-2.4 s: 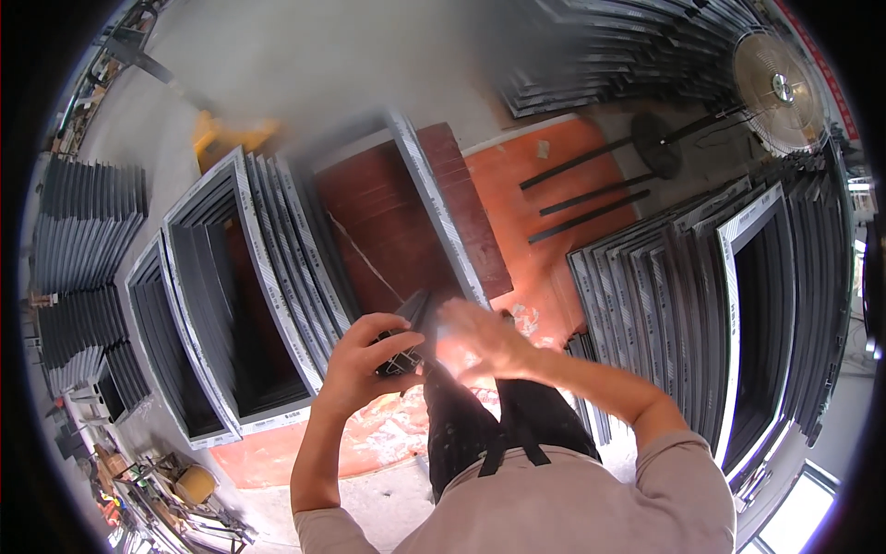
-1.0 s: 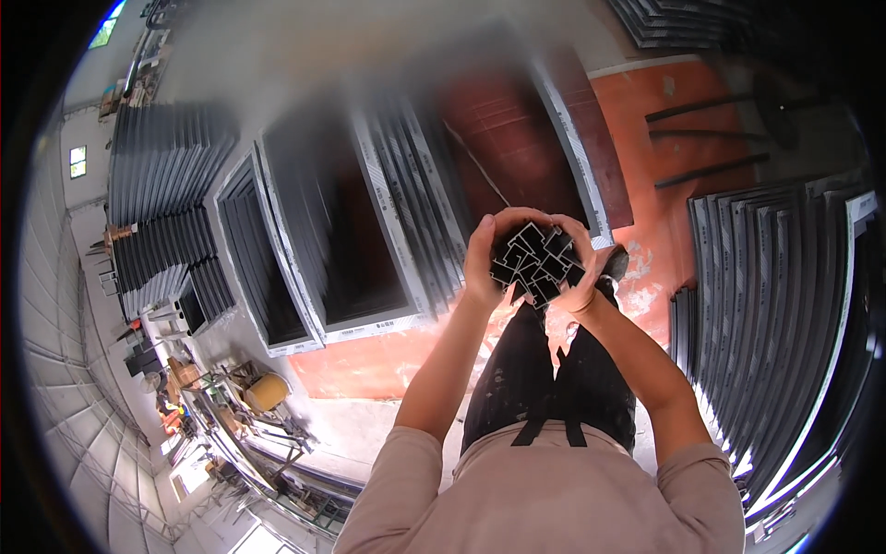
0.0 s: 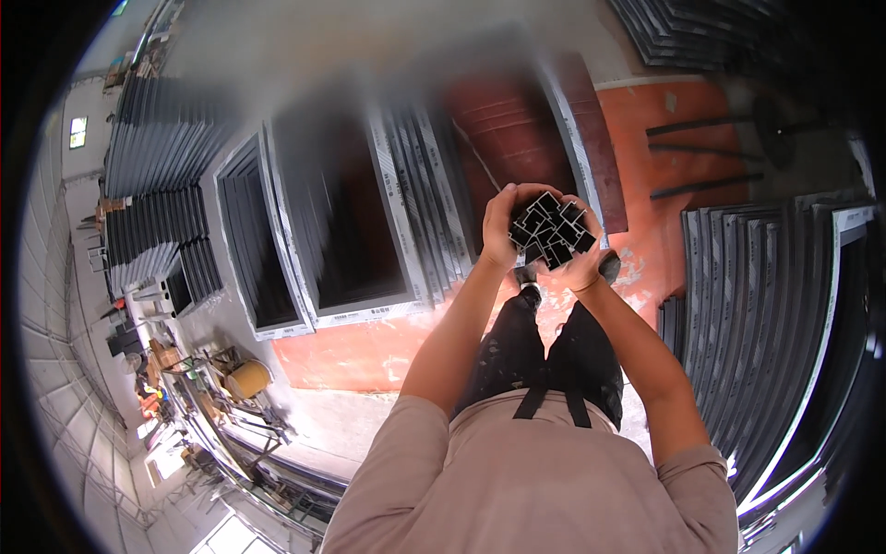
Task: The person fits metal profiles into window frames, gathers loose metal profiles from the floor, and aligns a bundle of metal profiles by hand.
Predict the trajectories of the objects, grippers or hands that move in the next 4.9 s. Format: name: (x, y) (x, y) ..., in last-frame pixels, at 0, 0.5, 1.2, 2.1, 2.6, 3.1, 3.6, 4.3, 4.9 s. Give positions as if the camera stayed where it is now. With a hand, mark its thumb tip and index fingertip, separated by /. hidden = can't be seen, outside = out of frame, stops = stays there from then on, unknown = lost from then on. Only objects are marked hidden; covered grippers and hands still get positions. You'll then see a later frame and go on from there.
bundle of dark metal profiles: (550, 231) (559, 224) (556, 223) (560, 231) (569, 236) (568, 240) (569, 243) (581, 239) (575, 235)
long dark metal profile: hidden hidden hidden hidden hidden hidden hidden (604, 252) (749, 210)
left hand: (508, 185)/(551, 195) (517, 183)/(556, 190) (522, 179)/(558, 185) (546, 193)/(557, 184) (574, 224)/(559, 188) (562, 215)/(566, 194) (568, 222)/(580, 210) (564, 220)/(572, 212) (547, 215)/(559, 200)
right hand: (529, 258)/(564, 201) (544, 258)/(582, 205) (546, 251)/(568, 214) (552, 254)/(573, 210) (537, 265)/(574, 205) (532, 264)/(572, 202) (536, 268)/(576, 207) (590, 264)/(606, 240) (706, 207)/(724, 197)

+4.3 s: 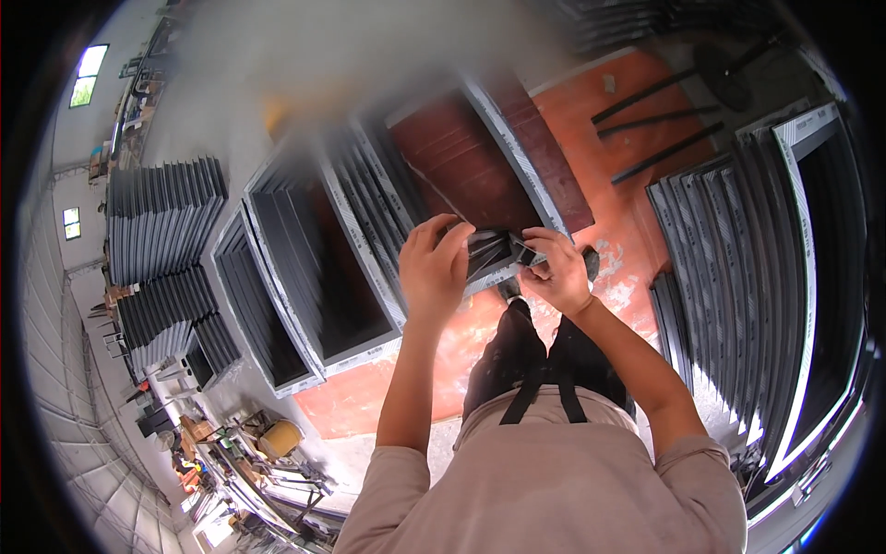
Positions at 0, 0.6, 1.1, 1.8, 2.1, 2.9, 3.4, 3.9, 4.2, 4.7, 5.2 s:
bundle of dark metal profiles: (483, 251) (482, 248) (482, 250) (489, 242) (509, 250) (519, 250) (480, 247) (497, 249) (488, 254) (485, 257) (472, 264)
long dark metal profile: (526, 253) (657, 165) (697, 309) (814, 326) (805, 317) (802, 324) (799, 308) (801, 316) (803, 299) hidden (635, 205)
left hand: (462, 239)/(469, 229) (450, 238)/(458, 222) (431, 234)/(443, 220) (418, 213)/(427, 202) (411, 214)/(417, 199) (424, 216)/(409, 191) (413, 213)/(415, 197) (428, 217)/(436, 206) (426, 228)/(431, 213) (452, 229)/(458, 217) (470, 230)/(475, 220)
right hand: (517, 268)/(524, 243) (600, 181)/(625, 163) (699, 359)/(715, 349) (813, 346)/(812, 357) (806, 321)/(801, 328) (805, 322)/(797, 325) (801, 319)/(794, 329) (803, 326)/(797, 332) (809, 323)/(806, 332) unknown

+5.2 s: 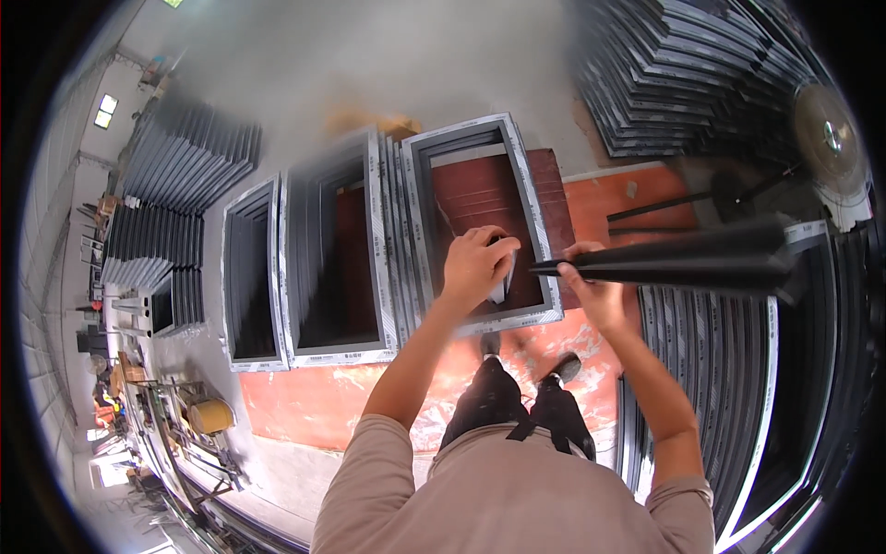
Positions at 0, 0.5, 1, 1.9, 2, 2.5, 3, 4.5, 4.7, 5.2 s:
bundle of dark metal profiles: (500, 280) (487, 253) (503, 268) (488, 280) (491, 280) (496, 283) (498, 270) (493, 259) (494, 260) (470, 261)
long dark metal profile: (637, 263) (535, 274) (523, 283) hidden hidden hidden hidden hidden hidden hidden
left hand: (506, 252)/(514, 245) (500, 257)/(506, 246) (499, 256)/(507, 245) (460, 240)/(497, 252) (462, 240)/(497, 251) (461, 245)/(494, 252) (464, 238)/(494, 243) (445, 239)/(472, 240) (450, 245)/(472, 239) (426, 243)/(460, 238)
right hand: (562, 269)/(572, 254) (503, 279)/(512, 267) (498, 294)/(518, 270) (481, 309)/(514, 254) (481, 309)/(513, 255) (478, 300)/(503, 259) (481, 294)/(502, 254) (497, 274)/(520, 236) (492, 275)/(519, 238) (468, 293)/(489, 227)

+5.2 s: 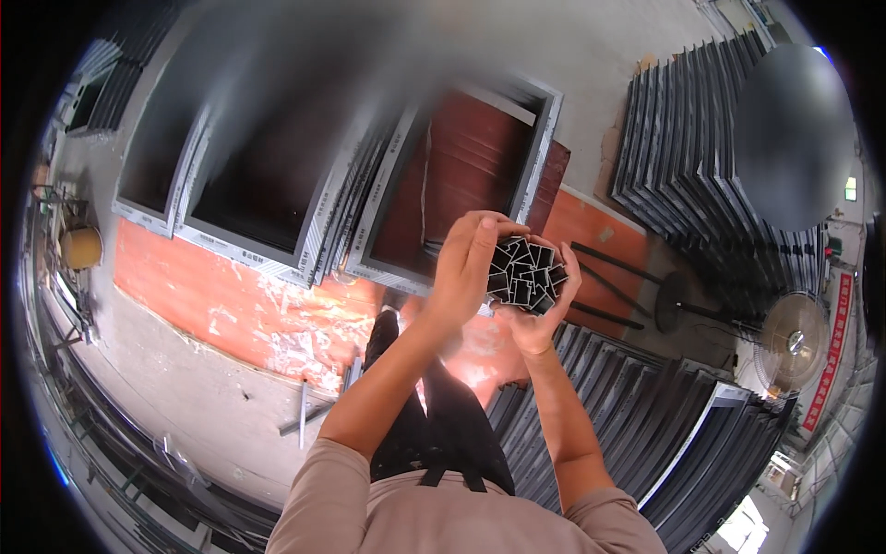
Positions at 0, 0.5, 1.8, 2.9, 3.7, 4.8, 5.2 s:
bundle of dark metal profiles: (516, 271) (517, 264) (524, 254) (529, 263) (544, 270) (545, 279) (550, 270)
left hand: (483, 216)/(515, 230) (539, 269)/(493, 216) (540, 262)/(512, 211) (545, 271)/(525, 216) (547, 274)/(544, 235) (557, 297)/(567, 260) (562, 288)/(578, 265)
right hand: (484, 303)/(560, 245) (488, 278)/(546, 243) (539, 286)/(554, 223) (529, 230)/(523, 224) (562, 207)/(553, 204) (588, 191)/(561, 181) (601, 199)/(571, 188)

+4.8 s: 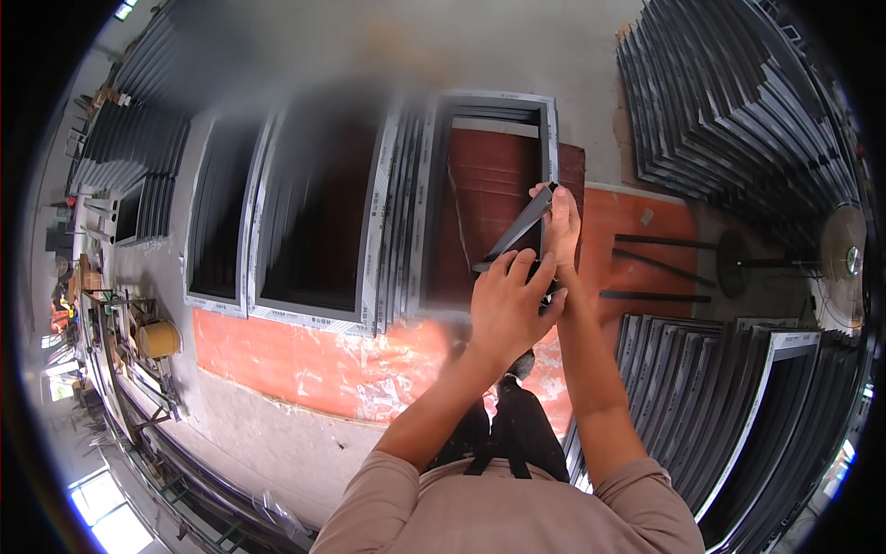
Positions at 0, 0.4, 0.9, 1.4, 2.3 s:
bundle of dark metal profiles: (537, 281) (538, 272) (518, 252) (531, 281) (525, 284)
long dark metal profile: (526, 222) (537, 221) (681, 180) (639, 259) (717, 492)
left hand: (555, 293)/(549, 258) (556, 284)/(560, 261) (535, 267)/(535, 254) (534, 264)/(537, 251) (514, 207)/(512, 195)
right hand: (565, 190)/(543, 189) (581, 191)/(555, 192) (781, 129)/(727, 126) (625, 307)/(650, 301) (716, 502)/(708, 511)

